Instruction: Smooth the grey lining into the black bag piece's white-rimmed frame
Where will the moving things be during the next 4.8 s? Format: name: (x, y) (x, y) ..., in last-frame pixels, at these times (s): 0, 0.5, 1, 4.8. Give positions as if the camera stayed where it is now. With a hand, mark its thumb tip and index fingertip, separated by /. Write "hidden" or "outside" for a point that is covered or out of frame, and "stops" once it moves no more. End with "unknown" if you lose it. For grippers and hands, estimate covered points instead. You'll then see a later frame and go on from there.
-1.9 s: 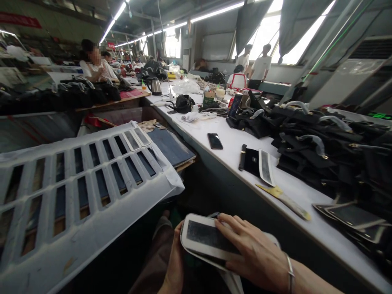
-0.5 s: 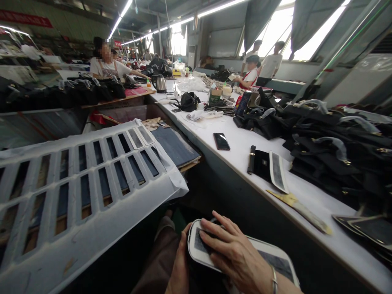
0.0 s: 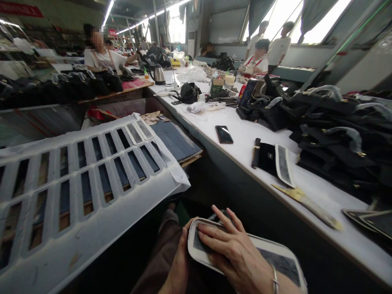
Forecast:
black bag piece with white rim and grey lining: (244, 255) (246, 256) (248, 257) (255, 258)
left hand: (184, 227)/(198, 219) (190, 222)/(201, 219) (187, 223)/(200, 219) (292, 289)/(309, 293)
right hand: (213, 254)/(194, 234) (215, 254)/(195, 238) (215, 255)/(196, 239) (293, 254)/(269, 252)

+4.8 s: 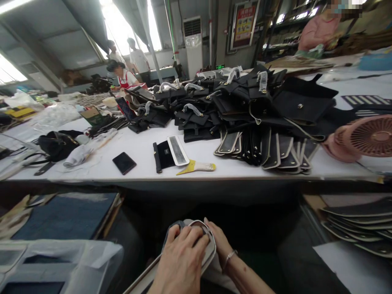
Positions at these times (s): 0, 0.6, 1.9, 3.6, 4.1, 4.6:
black bag piece with white rim and grey lining: (181, 263) (180, 271) (180, 261) (177, 263) (178, 257) (169, 280)
left hand: (202, 257)/(211, 244) (193, 225)/(205, 222) (188, 224)/(196, 230) (176, 246)/(184, 229) (179, 245)/(186, 232) (182, 251)/(187, 233)
right hand: (203, 217)/(199, 229) (207, 242)/(203, 232) (203, 250)/(198, 243) unknown

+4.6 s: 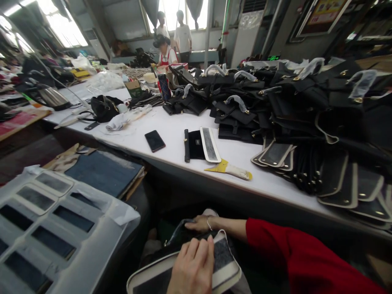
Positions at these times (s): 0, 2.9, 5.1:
black bag piece with white rim and grey lining: (181, 270) (178, 289) (183, 275)
left hand: (204, 254)/(212, 238) (155, 246)/(157, 254) (216, 276)/outside
right hand: (186, 223)/(191, 223) (133, 280)/(135, 272) unknown

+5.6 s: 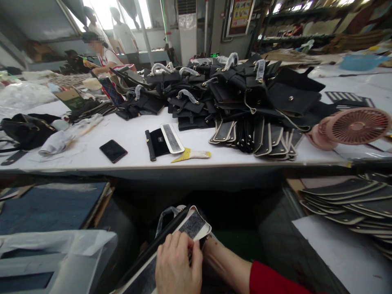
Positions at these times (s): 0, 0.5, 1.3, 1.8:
black bag piece with white rim and grey lining: (164, 254) (162, 261) (159, 264) (158, 266)
left hand: (191, 241)/(193, 255) (190, 241)/(194, 253) (188, 250)/(191, 248) (173, 268)/(179, 273)

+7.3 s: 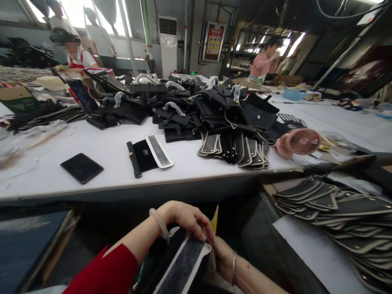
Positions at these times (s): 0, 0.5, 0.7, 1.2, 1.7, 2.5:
yellow scraper tool: hidden hidden hidden (239, 230) (221, 264) (218, 264)
left hand: (204, 245)/(213, 244) (204, 244)/(213, 245) (203, 243)/(212, 246) (203, 241)/(212, 245) (202, 242)/(209, 235) (204, 242)/(212, 235)

